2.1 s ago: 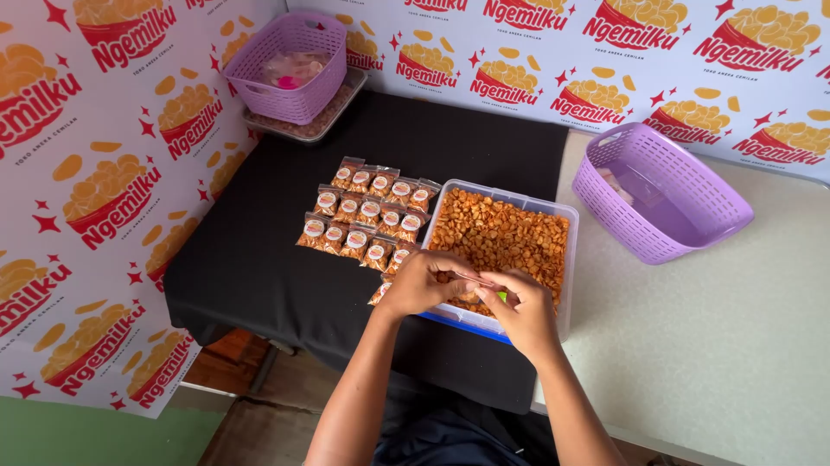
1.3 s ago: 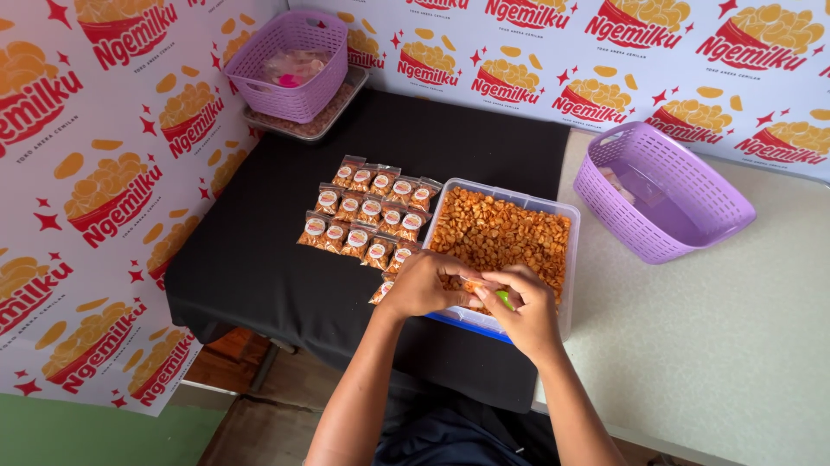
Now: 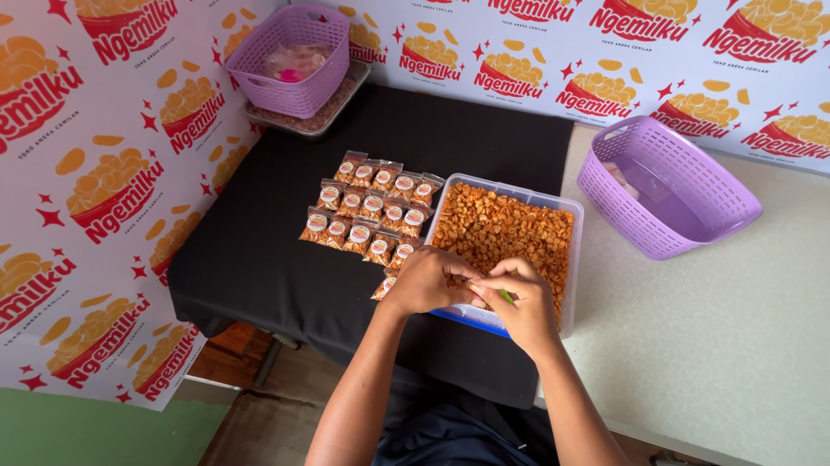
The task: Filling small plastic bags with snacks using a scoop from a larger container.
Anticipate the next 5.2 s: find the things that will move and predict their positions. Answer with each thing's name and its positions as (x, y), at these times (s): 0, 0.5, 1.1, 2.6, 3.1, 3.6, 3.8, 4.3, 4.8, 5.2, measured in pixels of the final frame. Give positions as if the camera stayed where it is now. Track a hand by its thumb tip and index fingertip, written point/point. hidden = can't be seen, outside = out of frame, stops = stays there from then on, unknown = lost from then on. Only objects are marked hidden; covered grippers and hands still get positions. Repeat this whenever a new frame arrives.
small labeled bag full of snacks: (472, 287) (475, 287) (474, 288) (475, 279) (471, 282) (464, 265) (424, 251) (352, 278) (362, 278) (366, 276)
left hand: (483, 307)/(484, 283) (479, 304)/(480, 282) (480, 304)/(481, 282) (486, 293)/(484, 270) (479, 304)/(479, 277) (470, 284)/(471, 259) (440, 260)/(430, 239) (361, 287)/(342, 274) (370, 285)/(353, 275) (386, 282)/(349, 270)
right hand: (479, 285)/(475, 279) (474, 287)/(474, 278) (477, 286)/(476, 281) (490, 276)/(491, 278) (478, 287)/(478, 272) (482, 281)/(490, 257) (485, 277)/(491, 256) (483, 279)/(488, 261) stops

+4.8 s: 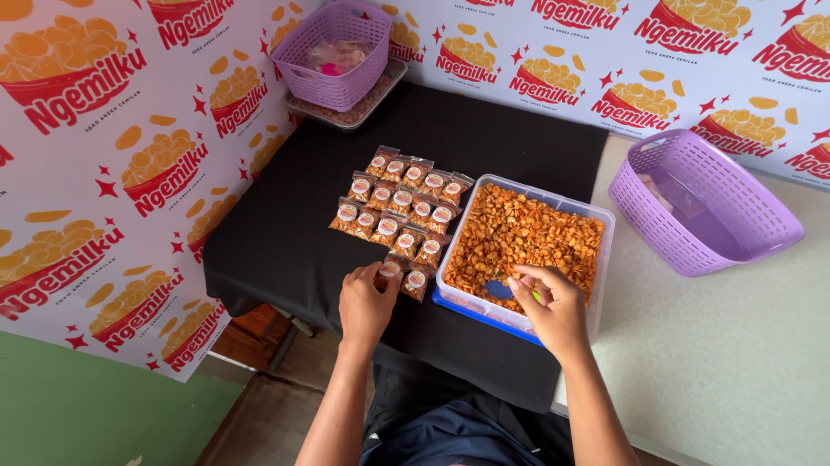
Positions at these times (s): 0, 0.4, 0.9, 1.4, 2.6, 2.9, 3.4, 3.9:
green plastic scoop: (534, 295) (537, 296) (534, 296) (534, 296) (551, 289) stops
left hand: (397, 279)/(380, 268) (413, 276)/(377, 262) (419, 289)/(373, 262) (431, 286)/(383, 257) (511, 240)/(507, 215) (515, 238)/(508, 216) (516, 242)/(506, 222) (516, 242)/(503, 225)
right hand: (510, 281)/(514, 267) (510, 282)/(514, 268) (508, 282)/(513, 270) (507, 283)/(512, 270) (572, 248)/(579, 235) (706, 217)/(707, 211) (692, 246)/(689, 257) (692, 245)/(676, 250)

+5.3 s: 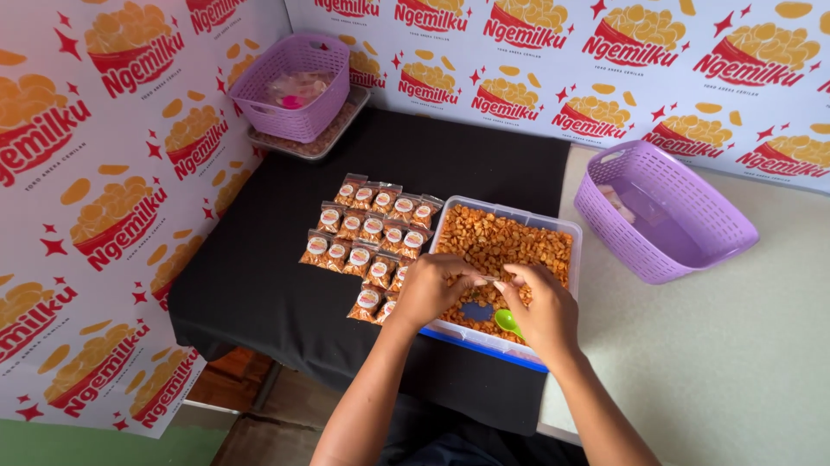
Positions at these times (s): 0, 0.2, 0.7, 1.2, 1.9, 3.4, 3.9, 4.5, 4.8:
small clear labeled bag: (488, 278) (485, 277) (478, 289) (477, 298) (466, 302) (463, 294) (468, 300) stops
left hand: (483, 281)/(483, 279) (481, 284)/(480, 280) (488, 298)/(484, 287) (493, 336)/(494, 280) (484, 339)/(492, 290) (485, 323)/(491, 290) (485, 330)/(489, 291) stops
right hand: (502, 285)/(507, 268) (499, 291)/(503, 279) (497, 296)/(491, 293) (501, 296)/(499, 301) (488, 307)/(481, 309) (494, 309)/(474, 296) (502, 305)/(480, 307) stops

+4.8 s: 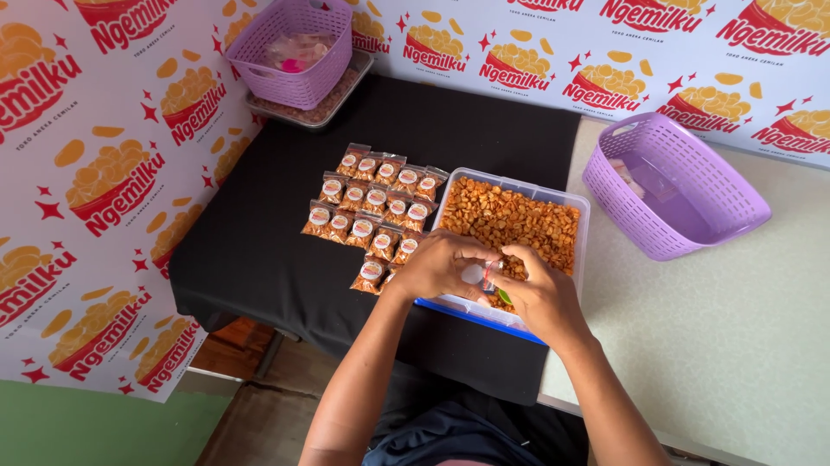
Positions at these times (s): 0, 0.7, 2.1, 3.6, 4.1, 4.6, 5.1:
green plastic scoop: (504, 296) (504, 296) (572, 226) (539, 215) (527, 230) (533, 226) (536, 209)
small clear labeled bag: (477, 274) (475, 272) (472, 243) stops
left hand: (488, 306)/(502, 257) (491, 299)/(495, 259) (489, 259)/(484, 235) (489, 258)/(484, 233) (490, 257)/(484, 233) (488, 257)/(483, 232) (484, 247)/(482, 227)
right hand: (509, 278)/(489, 280) (505, 278)/(485, 269) (596, 237)/(599, 240) (547, 219)/(541, 221) (529, 232)/(523, 234) (552, 240)/(538, 238) (538, 210)/(534, 214)

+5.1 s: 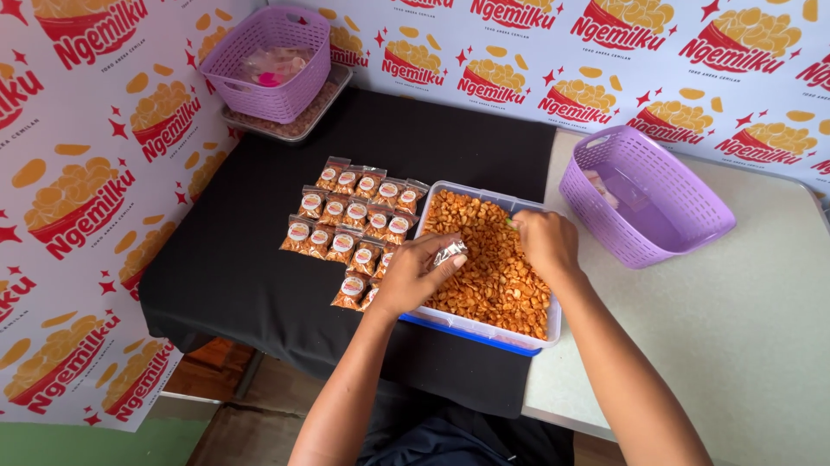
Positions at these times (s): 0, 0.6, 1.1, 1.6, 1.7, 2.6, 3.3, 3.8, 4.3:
green plastic scoop: (512, 224) (494, 237) (510, 240) (502, 240) (502, 239) (499, 239) (501, 236) (488, 239) (465, 245)
left hand: (462, 263)/(460, 242) (467, 273)/(458, 233) (470, 278)/(467, 236) (471, 279)/(465, 239) (470, 279)/(467, 238) (470, 279)/(468, 242) (470, 276)/(460, 235) (470, 273)/(461, 236) (464, 272)/(460, 238)
right hand: (516, 223)/(513, 226) (512, 246)/(505, 246) (529, 233)/(526, 230) (518, 233)/(515, 231) (516, 229)/(512, 227) (512, 227)/(505, 228) (524, 219)/(519, 220) (508, 221)/(503, 222) (484, 238)/(468, 233)

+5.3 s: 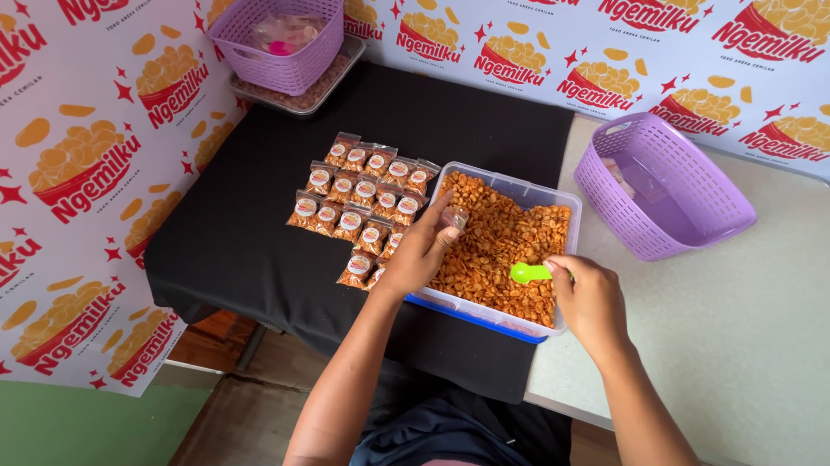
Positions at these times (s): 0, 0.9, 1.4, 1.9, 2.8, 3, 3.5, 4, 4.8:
green plastic scoop: (532, 273) (518, 280) (521, 278) (522, 276) (494, 226) (487, 229) (505, 220) (507, 258) (515, 293)
small clear labeled bag: (451, 221) (458, 229) (459, 232) (459, 231) (460, 237) (459, 237) (453, 226) stops
left hand: (453, 229)/(451, 193) (474, 248)/(463, 206) (469, 247)/(470, 214) (471, 247)/(467, 214) (478, 251)/(473, 215) (478, 252)/(472, 216) (460, 230)/(470, 208) (454, 226)/(456, 195) (468, 251)/(466, 208)
right hand: (549, 264)/(546, 262) (523, 291)/(527, 285) (528, 290)/(533, 279) (530, 288)/(534, 277) (507, 240)/(514, 222) (503, 242)/(508, 228) (519, 239)/(529, 217) (516, 273)/(524, 259) (529, 304)/(534, 298)

